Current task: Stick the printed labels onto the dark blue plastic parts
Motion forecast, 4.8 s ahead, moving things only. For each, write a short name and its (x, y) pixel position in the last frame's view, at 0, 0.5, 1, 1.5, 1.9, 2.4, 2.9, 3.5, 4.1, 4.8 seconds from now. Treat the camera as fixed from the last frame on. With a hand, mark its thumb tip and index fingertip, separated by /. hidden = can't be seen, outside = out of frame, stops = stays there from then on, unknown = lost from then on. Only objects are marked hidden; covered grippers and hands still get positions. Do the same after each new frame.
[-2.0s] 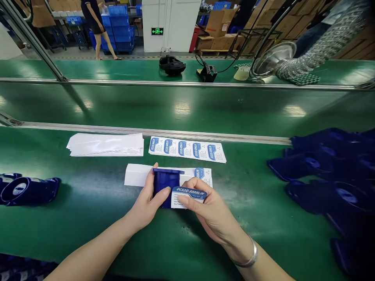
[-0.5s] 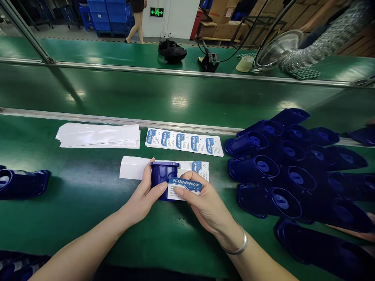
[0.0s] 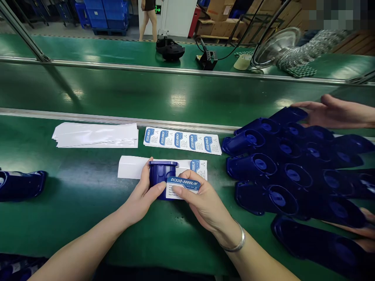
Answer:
dark blue plastic housing: (162, 178) (162, 178) (161, 178) (161, 178) (162, 178) (161, 178) (159, 182) (161, 179) (155, 176) (164, 187)
blue and white printed label: (183, 189) (183, 188) (183, 189) (183, 188) (184, 188) (183, 187) (175, 192) (179, 183) (174, 182) (174, 195)
left hand: (161, 180)/(151, 158) (170, 189)/(152, 156) (169, 189)/(152, 156) (170, 188)/(152, 157) (170, 188)/(152, 157) (169, 190)/(152, 156) (159, 172)/(154, 162) (174, 196)/(156, 160) (163, 182)/(158, 163) (167, 197)/(163, 167)
right hand: (175, 186)/(183, 187) (175, 186)/(183, 186) (176, 186)/(184, 187) (176, 186)/(184, 187) (177, 185)/(184, 186) (178, 185)/(183, 185) (172, 187)/(177, 188) (183, 177)/(180, 175) (193, 177)/(194, 185) (191, 180)/(198, 199)

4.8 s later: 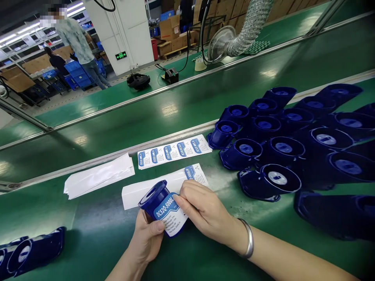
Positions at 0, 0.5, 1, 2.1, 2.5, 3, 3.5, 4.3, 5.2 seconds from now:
dark blue plastic housing: (163, 209) (162, 213) (167, 209) (176, 209) (173, 208) (172, 215) (172, 211) (168, 212) (165, 219)
blue and white printed label: (171, 215) (167, 219) (165, 214) (173, 212) (171, 212) (171, 219) (170, 214) (164, 216) (164, 226)
left hand: (164, 219)/(160, 189) (157, 222)/(157, 189) (154, 195)/(176, 199) (183, 229)/(177, 191) (163, 198)/(173, 189) (165, 203)/(171, 194) (184, 224)/(170, 191) (181, 219)/(170, 192) (167, 205)/(170, 197)
right hand: (177, 196)/(191, 212) (173, 192)/(177, 192) (180, 189)/(167, 177) (177, 187)/(175, 173) (177, 194)/(172, 175) (178, 204)/(168, 184) (178, 198)/(170, 183) (175, 207)/(167, 184) (171, 215)/(161, 195)

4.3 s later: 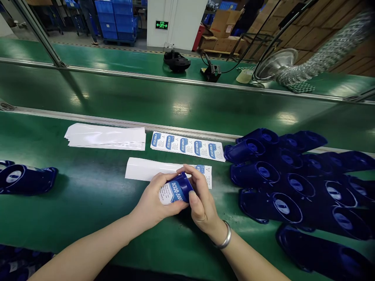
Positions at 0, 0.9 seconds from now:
blue and white printed label: (171, 194) (171, 202)
left hand: (187, 202)/(181, 175) (180, 185)/(180, 180)
right hand: (189, 190)/(185, 167) (185, 195)/(177, 174)

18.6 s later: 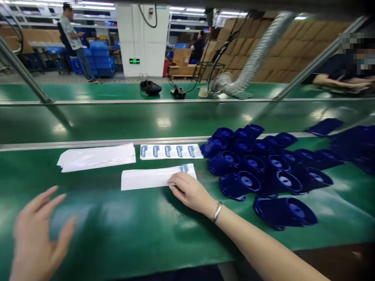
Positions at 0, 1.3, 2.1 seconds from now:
white label backing strip: (158, 177) (101, 155) (122, 148)
blue and white printed label: (187, 170) (185, 179) (330, 170)
left hand: (75, 216)/(70, 191) (116, 163)/(113, 147) (159, 194)/(171, 176)
right hand: (171, 185)/(167, 185) (193, 175)/(190, 179) (287, 185)/(350, 176)

